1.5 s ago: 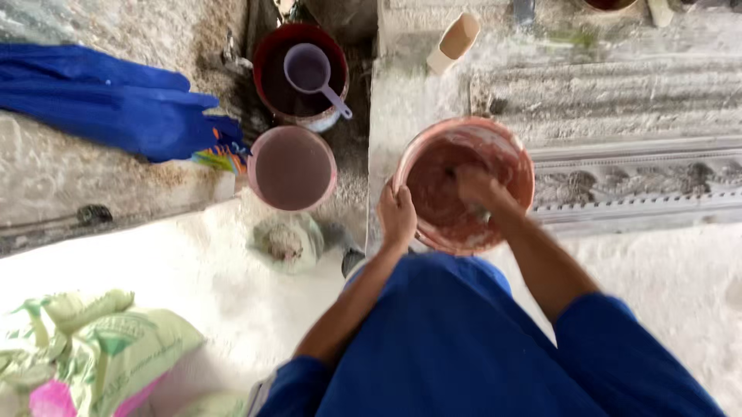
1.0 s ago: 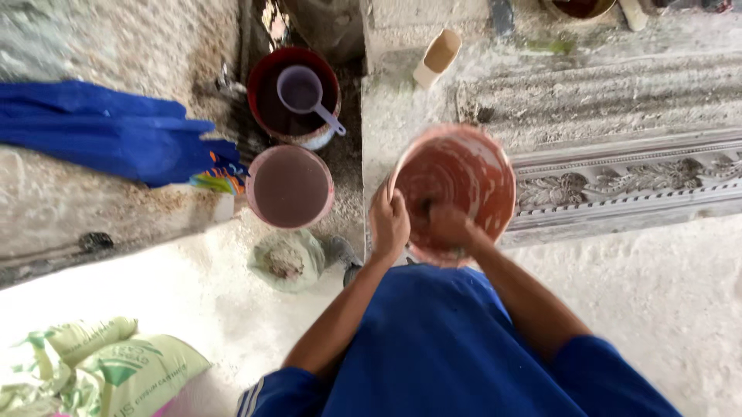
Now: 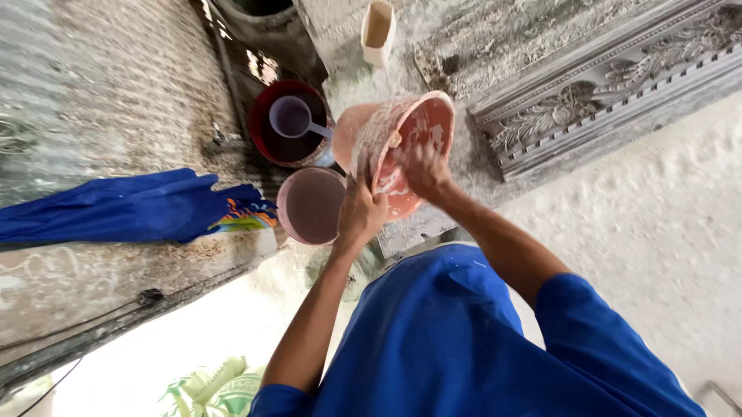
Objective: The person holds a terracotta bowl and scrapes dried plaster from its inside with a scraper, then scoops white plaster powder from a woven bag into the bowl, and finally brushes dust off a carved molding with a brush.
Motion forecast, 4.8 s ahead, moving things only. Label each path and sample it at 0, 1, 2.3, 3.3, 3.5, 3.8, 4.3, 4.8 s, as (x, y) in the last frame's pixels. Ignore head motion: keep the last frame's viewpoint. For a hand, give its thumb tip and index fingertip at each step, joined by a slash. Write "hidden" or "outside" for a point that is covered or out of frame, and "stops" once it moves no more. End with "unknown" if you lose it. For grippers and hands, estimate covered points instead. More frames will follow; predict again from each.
terracotta-colored bowl: (394, 151) (382, 186) (391, 191) (393, 185) stops
dark-bladed scraper: hidden (384, 187) (396, 216) (397, 205) (405, 212) (431, 187) (414, 235) (434, 194)
left hand: (382, 193)/(362, 152) (373, 227)/(333, 206) (387, 237)/(353, 227) (380, 233)/(340, 221) (385, 225)/(351, 212) (386, 230)/(354, 221) (389, 224)/(357, 216) (391, 222)/(362, 217)
right hand: (394, 170)/(381, 142) (384, 210)/(367, 198) (403, 232)/(394, 227) (399, 202)/(396, 200) (414, 213)/(405, 215) (435, 217)/(434, 202) (433, 236)/(421, 224) (441, 230)/(439, 224)

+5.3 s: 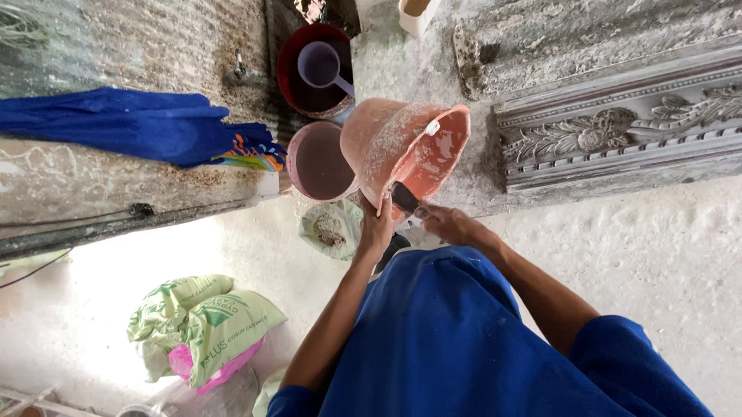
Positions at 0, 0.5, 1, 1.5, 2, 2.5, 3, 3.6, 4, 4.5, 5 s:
terracotta-colored bowl: (402, 153) (408, 145) (411, 143) (406, 149) (410, 148) (411, 149) (401, 140) (389, 162) (400, 145) (407, 135) (406, 137)
dark-bladed scraper: (410, 204) (451, 142) (411, 176) (414, 199) (463, 149) (428, 206) (441, 185) (446, 146) (439, 152) (429, 165) (417, 178)
left hand: (386, 193)/(358, 181) (400, 197)/(355, 179) (386, 192)/(348, 164) (394, 197)/(357, 176) (402, 192)/(378, 167) (402, 192)/(398, 190) (378, 194)/(379, 188) (364, 199)/(330, 171) (385, 189)/(340, 157) (387, 176)/(351, 137) (386, 179)/(346, 139)
right hand: (428, 214)/(426, 196) (449, 174)/(438, 148) (418, 177)/(406, 179) (429, 203)/(427, 181) (473, 167)/(473, 155) (448, 211)/(443, 189) (463, 209)/(450, 193) (454, 174)/(446, 151) (444, 180)/(434, 161) (438, 181)/(430, 158) (429, 198)/(428, 189)

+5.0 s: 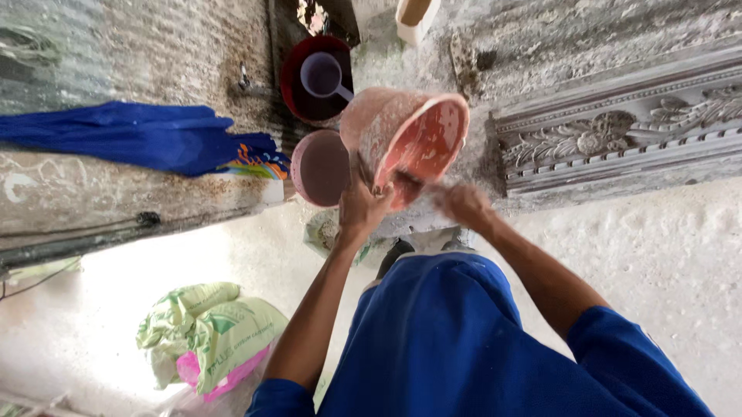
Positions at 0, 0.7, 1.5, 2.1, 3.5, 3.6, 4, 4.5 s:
dark-bladed scraper: (417, 183) (400, 212) (398, 182) (426, 178) (432, 123) (426, 132) (403, 173) (420, 161)
left hand: (386, 185)/(346, 146) (388, 196)/(350, 167) (389, 191)/(352, 154) (393, 176)/(359, 135) (378, 178)/(351, 135) (379, 178)/(352, 134) (394, 192)/(365, 155) (396, 175)/(379, 124)
right hand: (430, 202)/(429, 194) (413, 223)/(409, 203) (413, 195)/(396, 173) (453, 190)/(430, 186) (420, 146)/(409, 123) (417, 149)/(404, 127) (411, 188)/(399, 170) (424, 179)/(410, 149)

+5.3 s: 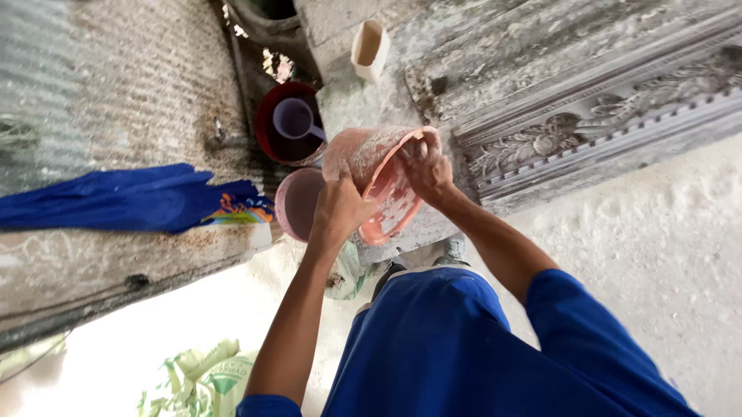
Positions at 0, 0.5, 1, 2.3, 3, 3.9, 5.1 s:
terracotta-colored bowl: (380, 178) (380, 183) (382, 182) (395, 172) (388, 175) (385, 177) (379, 187)
dark-bladed scraper: (409, 151) (414, 167) (422, 162) (433, 160) (412, 163) (374, 209) (399, 195)
left hand: (373, 194)/(341, 167) (370, 224)/(340, 186) (362, 213)/(353, 168) (377, 185)/(379, 141) (367, 193)/(355, 151) (370, 213)/(348, 168) (366, 235)/(334, 200)
right hand: (399, 169)/(391, 151) (402, 188)/(399, 164) (422, 168)/(420, 146) (410, 182)/(410, 160) (401, 179)/(401, 163) (383, 225)/(372, 214) (415, 223)/(406, 212)

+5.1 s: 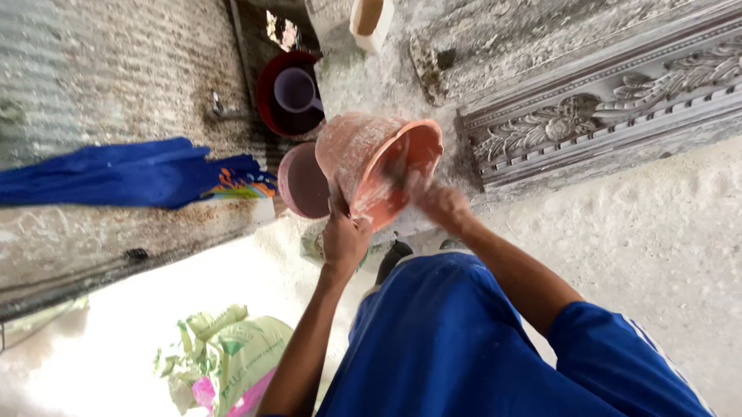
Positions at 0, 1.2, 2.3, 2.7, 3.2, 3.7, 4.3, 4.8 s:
terracotta-colored bowl: (378, 167) (370, 183) (370, 172) (377, 159) (377, 151) (390, 141) (481, 56) (598, 39)
dark-bladed scraper: (401, 175) (417, 183) (421, 172) (427, 134) (432, 185) (447, 123) (506, 106) (648, 72)
left hand: (363, 217)/(330, 180) (382, 225)/(394, 228) (397, 191)/(406, 183) (395, 184)/(398, 179) (398, 184)/(401, 179) (411, 184)/(410, 180) (457, 125)/(430, 106) (532, 102)/(514, 72)
right hand: (416, 204)/(408, 192) (432, 209)/(429, 192) (445, 175)/(438, 172) (453, 166)/(441, 147) (462, 174)/(454, 168) (475, 147)/(467, 131) (531, 133)/(530, 121) (651, 113)/(666, 74)

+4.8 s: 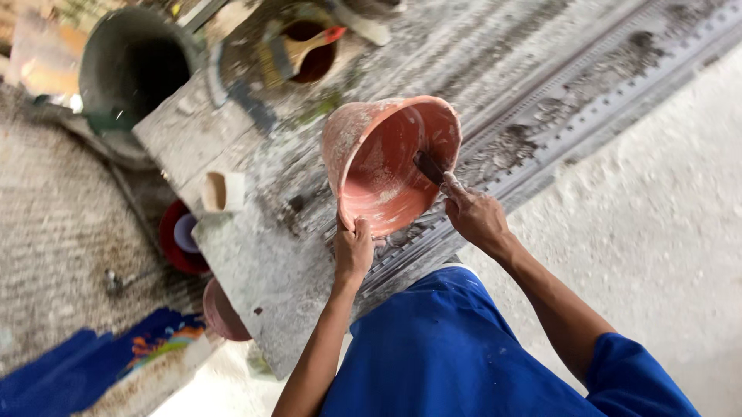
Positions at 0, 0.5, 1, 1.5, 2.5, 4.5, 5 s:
terracotta-colored bowl: (391, 162) (437, 180) (303, 270) (281, 296) (289, 288) (281, 291) (279, 289)
dark-bladed scraper: (435, 173) (474, 193) (336, 272) (305, 323) (350, 269) (330, 280) (331, 262)
left hand: (362, 219)/(345, 196) (385, 227)/(388, 215) (269, 318)/(249, 286) (274, 339)/(250, 314) (279, 322)/(258, 299) (287, 332)/(246, 325) (289, 330)/(255, 324)
right hand: (449, 200)/(447, 171) (474, 228)/(485, 205) (345, 295)/(346, 275) (320, 333)/(312, 319) (344, 294)/(348, 279) (335, 295)/(337, 279) (345, 289)/(349, 270)

